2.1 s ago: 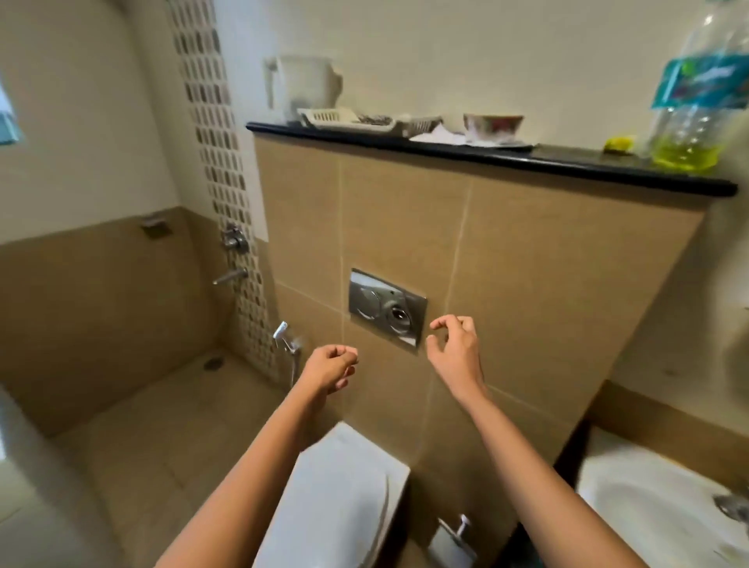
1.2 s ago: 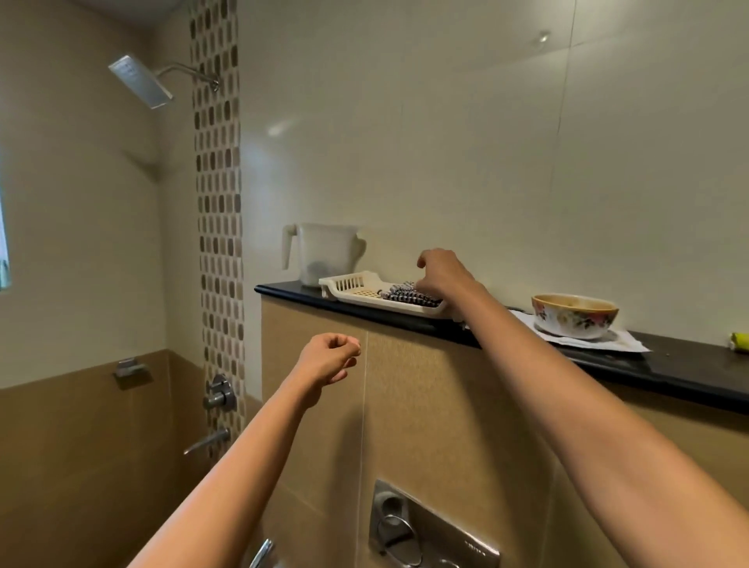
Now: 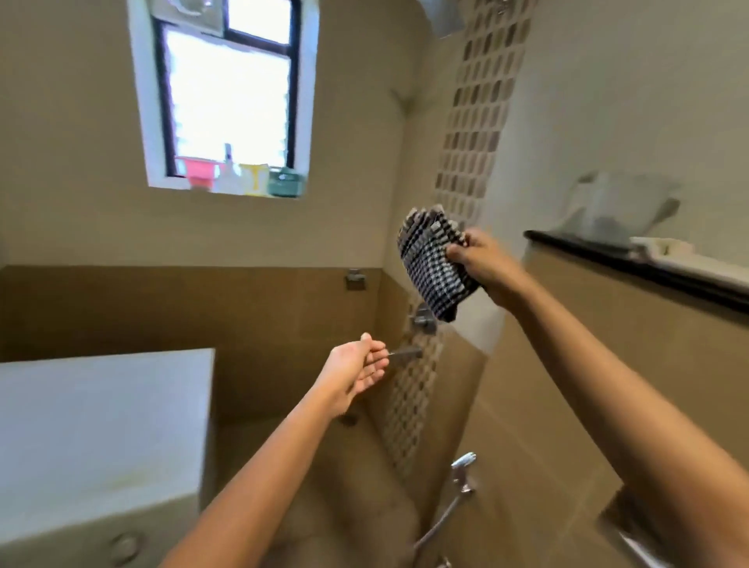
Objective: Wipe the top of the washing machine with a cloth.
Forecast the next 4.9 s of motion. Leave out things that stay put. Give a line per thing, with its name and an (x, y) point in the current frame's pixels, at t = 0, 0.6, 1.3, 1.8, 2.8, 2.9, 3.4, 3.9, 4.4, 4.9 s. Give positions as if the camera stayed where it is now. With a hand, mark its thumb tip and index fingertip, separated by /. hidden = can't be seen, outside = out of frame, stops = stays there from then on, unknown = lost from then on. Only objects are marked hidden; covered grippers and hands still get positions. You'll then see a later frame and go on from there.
black and white checkered cloth: (435, 263) (42, 431) (11, 409) (27, 470) outside outside (46, 457) outside (36, 432) (25, 472)
left hand: (370, 335)/(386, 349) (19, 404)/(60, 405) outside outside outside outside outside outside outside outside
right hand: (445, 254)/(440, 254) outside/(35, 422) (35, 369)/(22, 381) (80, 423)/(79, 429) outside outside (23, 445)/(61, 425) outside (10, 421)/(46, 405) outside/(53, 437)

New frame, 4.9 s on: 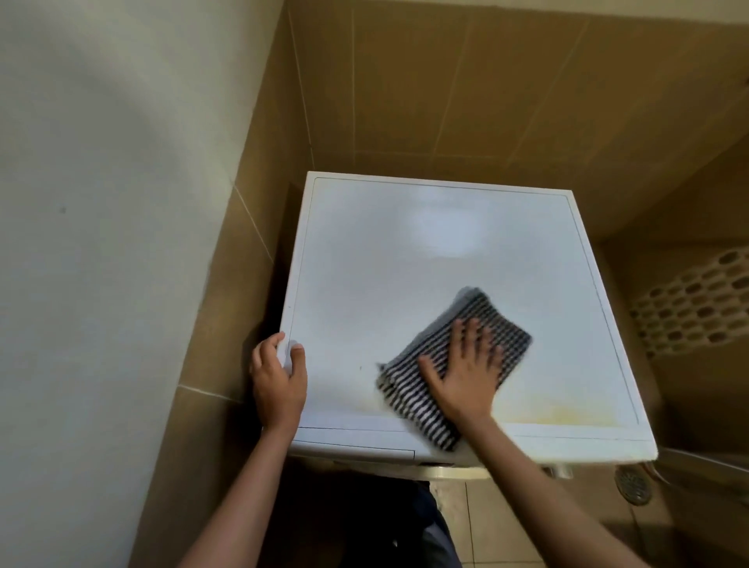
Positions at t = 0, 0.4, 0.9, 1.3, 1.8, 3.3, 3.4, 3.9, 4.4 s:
black and white checkered cloth: (454, 365) (351, 343) (518, 304) (488, 379) (506, 398) (490, 233) (442, 235) (437, 326) (462, 217)
left hand: (296, 345)/(284, 339) (301, 331)/(292, 326) (360, 326)/(350, 315) (395, 326)/(383, 312) (404, 323)/(390, 312) (389, 307)/(376, 300) (386, 301)/(373, 297) (353, 308)/(345, 312) (351, 307)/(341, 309)
right hand: (424, 356)/(463, 322) (324, 340)/(328, 301) (509, 289)/(523, 266) (469, 360)/(500, 335) (492, 394)/(505, 354) (467, 224)/(493, 201) (418, 232)/(437, 203) (417, 336)/(410, 294) (435, 207)/(464, 185)

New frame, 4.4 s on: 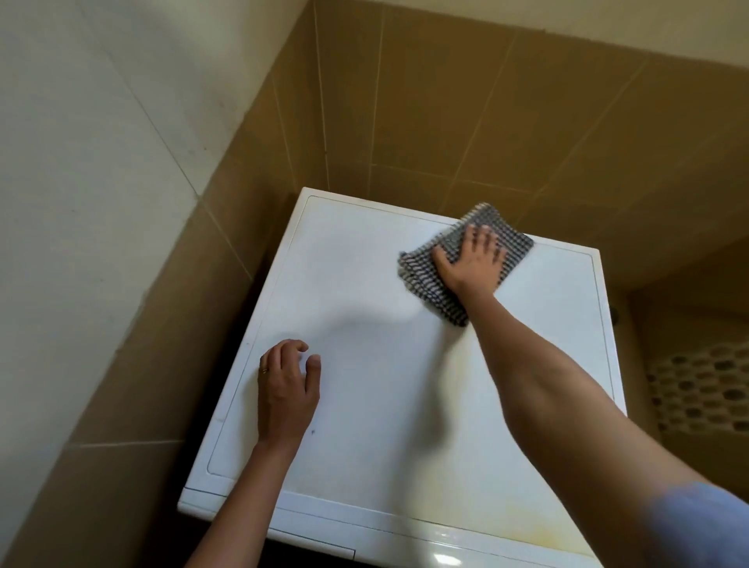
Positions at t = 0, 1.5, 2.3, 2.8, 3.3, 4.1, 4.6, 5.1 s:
black and white checkered cloth: (466, 262) (293, 478) (481, 566) (317, 517) outside (257, 494) (351, 384) (577, 509)
left hand: (314, 356)/(305, 354) (241, 453)/(238, 443) (260, 502)/(258, 489) (266, 531)/(260, 521) (335, 549)/(327, 523) (202, 499)/(199, 488) (247, 442)/(242, 431) (305, 398)/(300, 390)
right hand: (437, 248)/(474, 226) (257, 538)/(251, 462) (436, 534)/(503, 521) (333, 552)/(290, 529) outside/(559, 537) (211, 529)/(230, 469) (330, 379)/(344, 341) (579, 486)/(613, 473)

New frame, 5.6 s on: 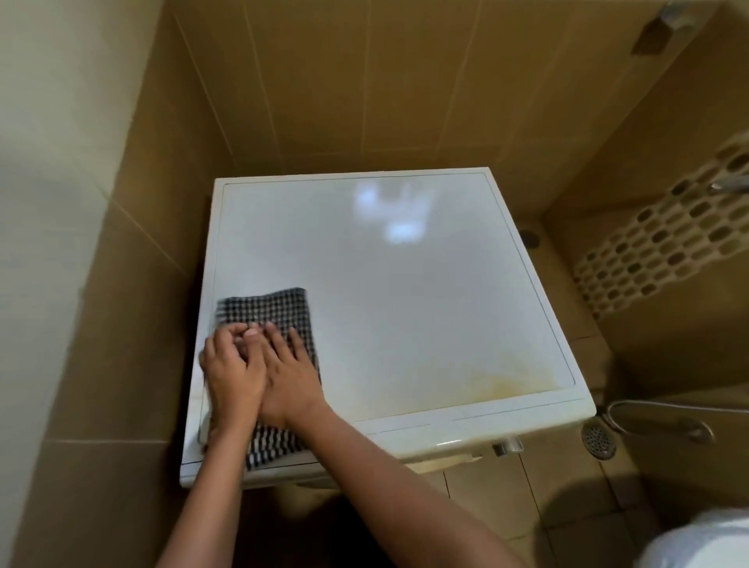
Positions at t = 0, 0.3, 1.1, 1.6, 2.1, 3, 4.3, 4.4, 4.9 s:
black and white checkered cloth: (264, 372) (309, 282) (409, 197) (249, 222) (251, 336) (250, 415) (451, 332) (405, 334) (495, 323)
left hand: (248, 332)/(243, 332) (266, 309)/(256, 304) (253, 275)/(247, 273) (228, 291)/(223, 290) (220, 303)/(216, 313) (191, 396)/(184, 395) (235, 391)/(219, 378) (265, 380)/(252, 366) (320, 357)/(312, 344)
right hand: (240, 389)/(245, 333) (288, 283)/(295, 248) (397, 179)/(418, 165) (229, 221)/(235, 195) (235, 357)/(221, 310) (230, 446)/(218, 390) (417, 316)/(462, 297) (371, 328)/(406, 295) (468, 311)/(501, 288)

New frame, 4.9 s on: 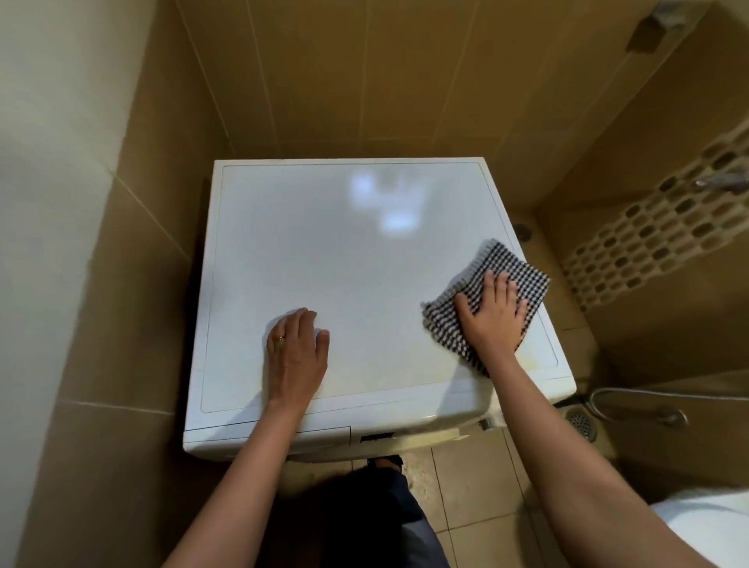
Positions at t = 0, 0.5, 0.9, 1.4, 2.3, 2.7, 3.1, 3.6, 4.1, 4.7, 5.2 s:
black and white checkered cloth: (486, 306) (468, 252) (386, 226) (296, 354) (546, 370) (431, 395) (393, 399) (393, 397) (415, 300) (408, 373) (503, 387)
left hand: (318, 333)/(310, 321) (318, 333)/(310, 320) (305, 326)/(296, 319) (266, 357)/(257, 354) (330, 398)/(326, 390) (354, 392)/(347, 384) (366, 395)/(347, 381) (379, 411)/(355, 398) (384, 335)/(363, 290) (368, 420)/(377, 386) (473, 369)/(477, 359)
right hand: (461, 294)/(493, 272) (442, 248)/(466, 223) (357, 230)/(381, 200) (276, 394)/(264, 335) (529, 376)/(535, 341) (410, 416)/(427, 370) (445, 393)/(449, 366) (431, 407)/(434, 400) (466, 338)/(458, 308) (442, 427)/(444, 401) (551, 363)/(551, 370)

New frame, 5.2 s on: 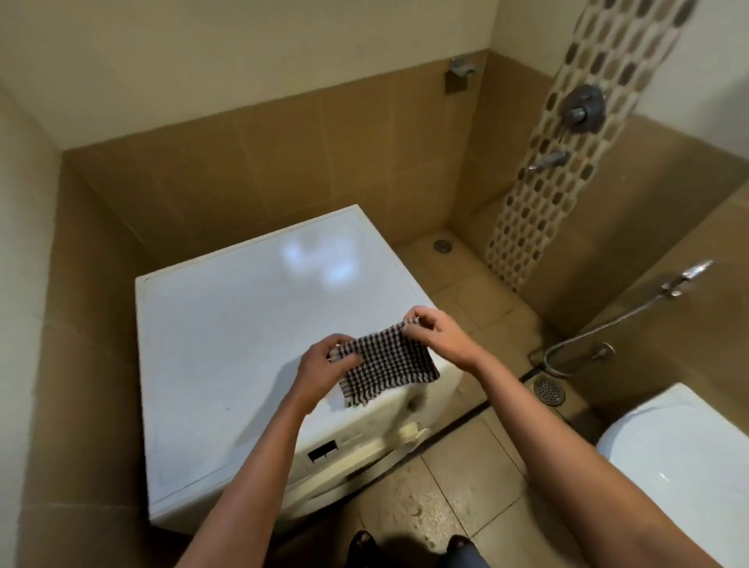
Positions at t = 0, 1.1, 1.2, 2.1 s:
black and white checkered cloth: (385, 362) outside outside outside
left hand: (359, 357)/(360, 349) outside outside outside
right hand: (403, 331)/(408, 337) outside unknown

